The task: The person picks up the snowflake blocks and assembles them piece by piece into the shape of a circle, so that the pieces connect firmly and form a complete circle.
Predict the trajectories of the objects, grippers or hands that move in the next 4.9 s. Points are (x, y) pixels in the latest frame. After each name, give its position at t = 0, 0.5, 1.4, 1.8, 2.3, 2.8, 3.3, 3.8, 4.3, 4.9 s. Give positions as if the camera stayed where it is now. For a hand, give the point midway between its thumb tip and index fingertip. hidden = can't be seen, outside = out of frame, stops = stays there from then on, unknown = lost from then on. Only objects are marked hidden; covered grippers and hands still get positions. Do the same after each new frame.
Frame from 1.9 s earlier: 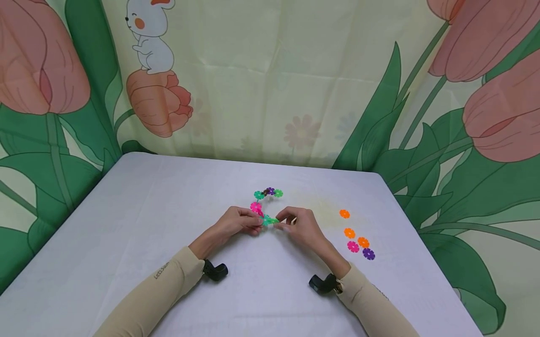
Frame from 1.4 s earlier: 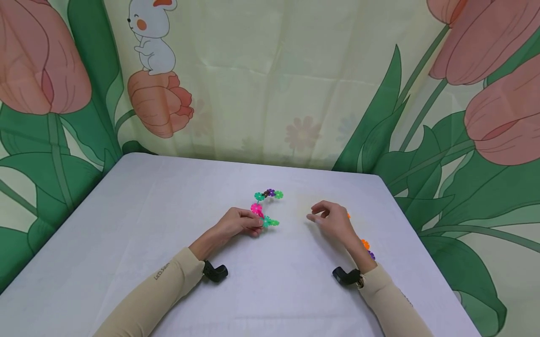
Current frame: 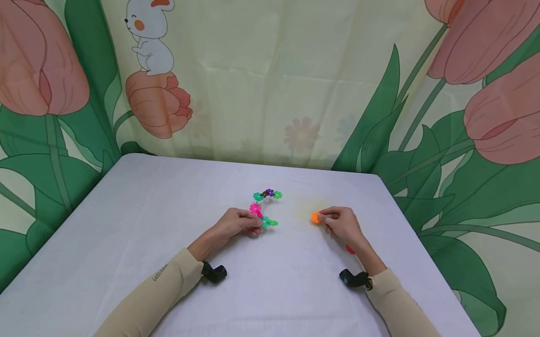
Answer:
multicolored snowflake block chain: (259, 205) (258, 206) (259, 205) (258, 206) (258, 206) (258, 206) (260, 205) (267, 203) (273, 200) (273, 201)
orange snowflake block: (316, 218) (285, 225) (283, 228) (281, 227) (280, 226) (279, 228) (279, 228) (275, 232) (271, 229) (268, 228)
right hand: (323, 217) (292, 225) (288, 226) (286, 226) (285, 225) (283, 226) (282, 227) (280, 233) (278, 231) (276, 229)

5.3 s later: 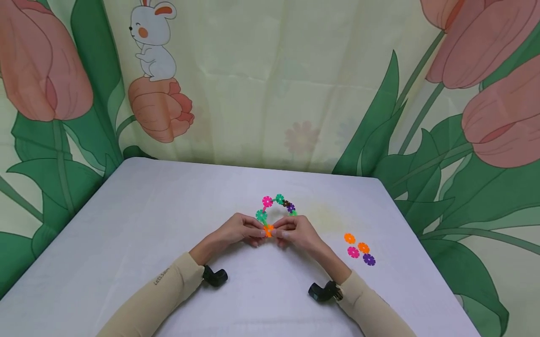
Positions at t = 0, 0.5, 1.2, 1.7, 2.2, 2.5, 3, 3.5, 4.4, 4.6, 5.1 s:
orange snowflake block: (349, 239) (349, 239) (349, 239) (348, 237) (347, 237) (340, 234) (309, 230) (284, 228) (275, 228) stops
right hand: (275, 232) (299, 232) (344, 234) (352, 240) (353, 239) (348, 235) (315, 231) (289, 230) (279, 231) stops

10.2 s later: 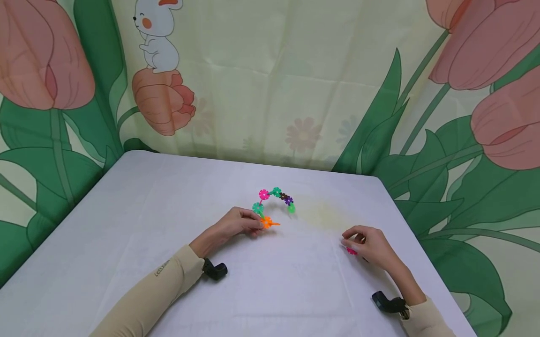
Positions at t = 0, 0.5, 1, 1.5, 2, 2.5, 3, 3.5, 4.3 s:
pink snowflake block: (352, 250) (351, 247) (352, 248) (352, 247) (346, 247) (330, 240) (310, 232) (294, 228) (285, 225)
right hand: (346, 242) (355, 251) (355, 252) (355, 250) (351, 247) (335, 239) (314, 231) (299, 227) (290, 225)

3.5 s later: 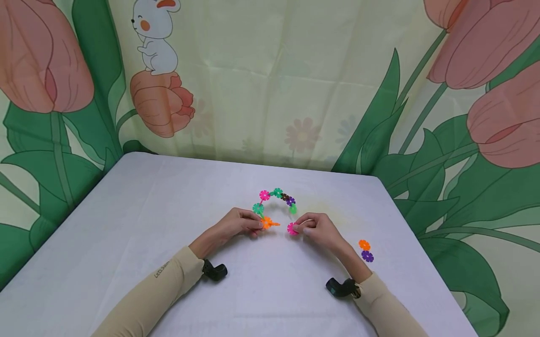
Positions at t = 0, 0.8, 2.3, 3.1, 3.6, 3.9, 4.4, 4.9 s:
orange snowflake block: (267, 224) (267, 224) (265, 221) (263, 216) (256, 211) stops
orange snowflake block: (275, 225) (275, 225) (272, 222) (271, 218) (262, 214) stops
pink snowflake block: (293, 228) (284, 226) (280, 225) (278, 221) (269, 218) stops
right hand: (298, 227) (289, 225) (285, 224) (283, 221) (275, 218) (274, 218) (273, 220) (300, 222)

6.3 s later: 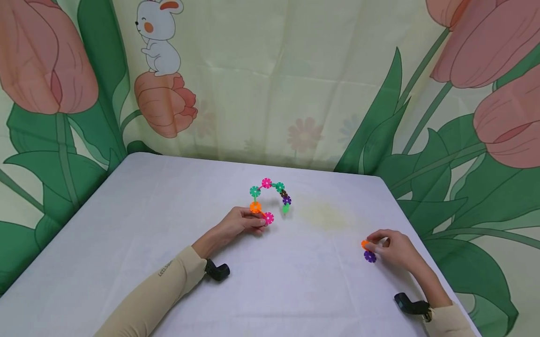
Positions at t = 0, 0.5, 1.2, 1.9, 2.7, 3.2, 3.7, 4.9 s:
orange snowflake block: (366, 244) (367, 243) (358, 238) (335, 231) (308, 225) (295, 222) (283, 218) (278, 217)
right hand: (370, 247) (370, 247) (366, 240) (341, 231) (313, 225) (300, 222) (287, 219) (282, 219)

